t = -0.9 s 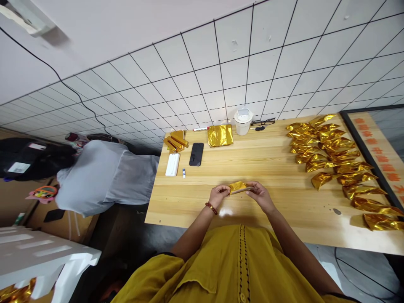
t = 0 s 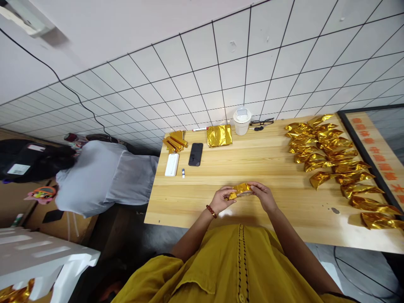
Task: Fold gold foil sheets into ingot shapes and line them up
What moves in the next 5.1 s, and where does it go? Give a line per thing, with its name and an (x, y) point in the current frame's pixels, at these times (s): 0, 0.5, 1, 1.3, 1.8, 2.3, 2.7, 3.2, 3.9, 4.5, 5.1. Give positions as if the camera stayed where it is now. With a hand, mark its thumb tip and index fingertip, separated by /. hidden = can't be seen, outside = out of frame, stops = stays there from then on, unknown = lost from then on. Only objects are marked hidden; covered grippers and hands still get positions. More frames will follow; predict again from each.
left hand: (239, 202)/(237, 192) (238, 197)/(236, 190) (237, 194)/(234, 193) (234, 190)/(231, 188) (236, 195)/(235, 192) (235, 193)/(233, 188) (232, 190)/(232, 187) (232, 188)/(231, 185) (233, 187)/(231, 181) (234, 185)/(235, 183) (232, 184)/(234, 186)
right hand: (251, 186)/(248, 184) (248, 191)/(249, 191) (247, 192)/(247, 193) (246, 193)/(246, 192) (248, 192)/(247, 192) (246, 190)/(246, 192) (242, 193)/(242, 191) (244, 190)/(242, 189) (247, 185)/(244, 186) (247, 183)/(242, 187) (245, 185)/(240, 188)

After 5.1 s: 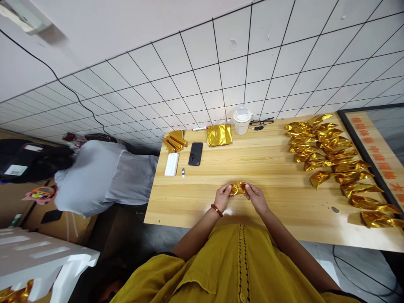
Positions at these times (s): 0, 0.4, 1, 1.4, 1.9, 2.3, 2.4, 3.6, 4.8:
left hand: (233, 184)/(234, 185) (233, 184)/(234, 188) (234, 185)/(236, 185) (232, 183)/(233, 184) (232, 185)/(233, 184) (237, 188)/(234, 179) (238, 191)/(234, 181) (231, 183)/(234, 181) (233, 186)/(237, 182)
right hand: (245, 184)/(240, 187) (247, 184)/(244, 190) (246, 183)/(242, 186) (246, 183)/(242, 186) (238, 193)/(238, 191) (240, 188)/(241, 186) (244, 184)/(247, 184) (245, 183)/(241, 181) (248, 184)/(243, 181)

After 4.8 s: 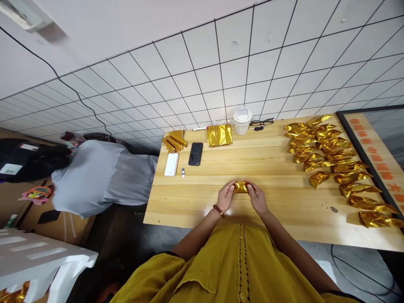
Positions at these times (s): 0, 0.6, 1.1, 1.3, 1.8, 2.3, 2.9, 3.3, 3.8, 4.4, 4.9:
folded gold foil ingot: (241, 187) (238, 188) (237, 187) (240, 186) (238, 186) (238, 186) (239, 186) (230, 191) (237, 190) (241, 187) (239, 187)

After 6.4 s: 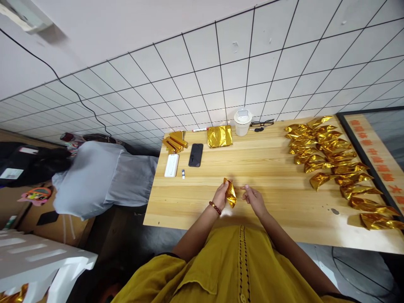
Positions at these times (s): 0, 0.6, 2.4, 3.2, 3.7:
folded gold foil ingot: (230, 193) (239, 187) (240, 186) (240, 187) (244, 190)
left hand: (229, 181)/(234, 183) (231, 184)/(235, 182) (232, 183)/(234, 180) (233, 182)/(235, 180) (210, 184)/(207, 179)
right hand: (245, 185)/(239, 188) (247, 184)/(245, 184) (245, 184)/(242, 185) (248, 184)/(243, 188) (254, 185)/(251, 186)

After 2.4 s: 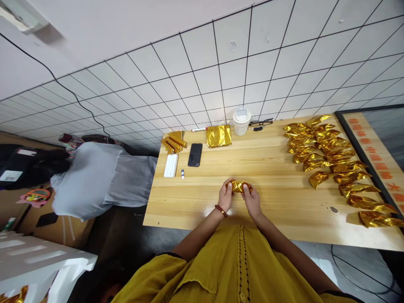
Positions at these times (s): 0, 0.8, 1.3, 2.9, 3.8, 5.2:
folded gold foil ingot: (239, 186) (239, 187) (243, 189) (330, 201) (323, 182) (323, 182)
left hand: (231, 182)/(233, 179) (233, 182)/(235, 179) (209, 184)/(207, 179) (207, 191)/(206, 184) (207, 191)/(206, 184) (206, 194)/(206, 186)
right hand: (245, 184)/(241, 185) (248, 183)/(242, 187) (253, 185)/(250, 185) (326, 194)/(333, 194) (270, 184)/(271, 182) (220, 145)/(217, 148)

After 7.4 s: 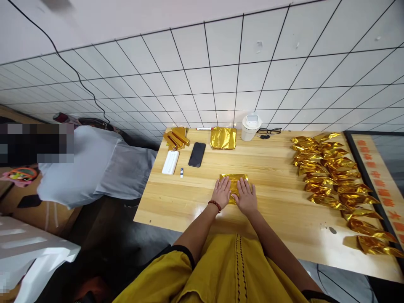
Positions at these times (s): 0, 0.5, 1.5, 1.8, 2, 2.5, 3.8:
gold foil sheet: (234, 188) (239, 193) (239, 196) (236, 196) (237, 198) (236, 196) (235, 199)
left hand: (230, 191)/(231, 181) (238, 207)/(236, 192) (239, 213)/(236, 195) (240, 217)/(236, 197) (239, 218)/(236, 197) (235, 214)/(235, 196) (228, 191)/(224, 181)
right hand: (235, 192)/(238, 179) (240, 199)/(241, 186) (255, 197)/(264, 183) (239, 211)/(239, 196) (250, 208)/(253, 192) (250, 210)/(246, 205) (250, 195)/(256, 183)

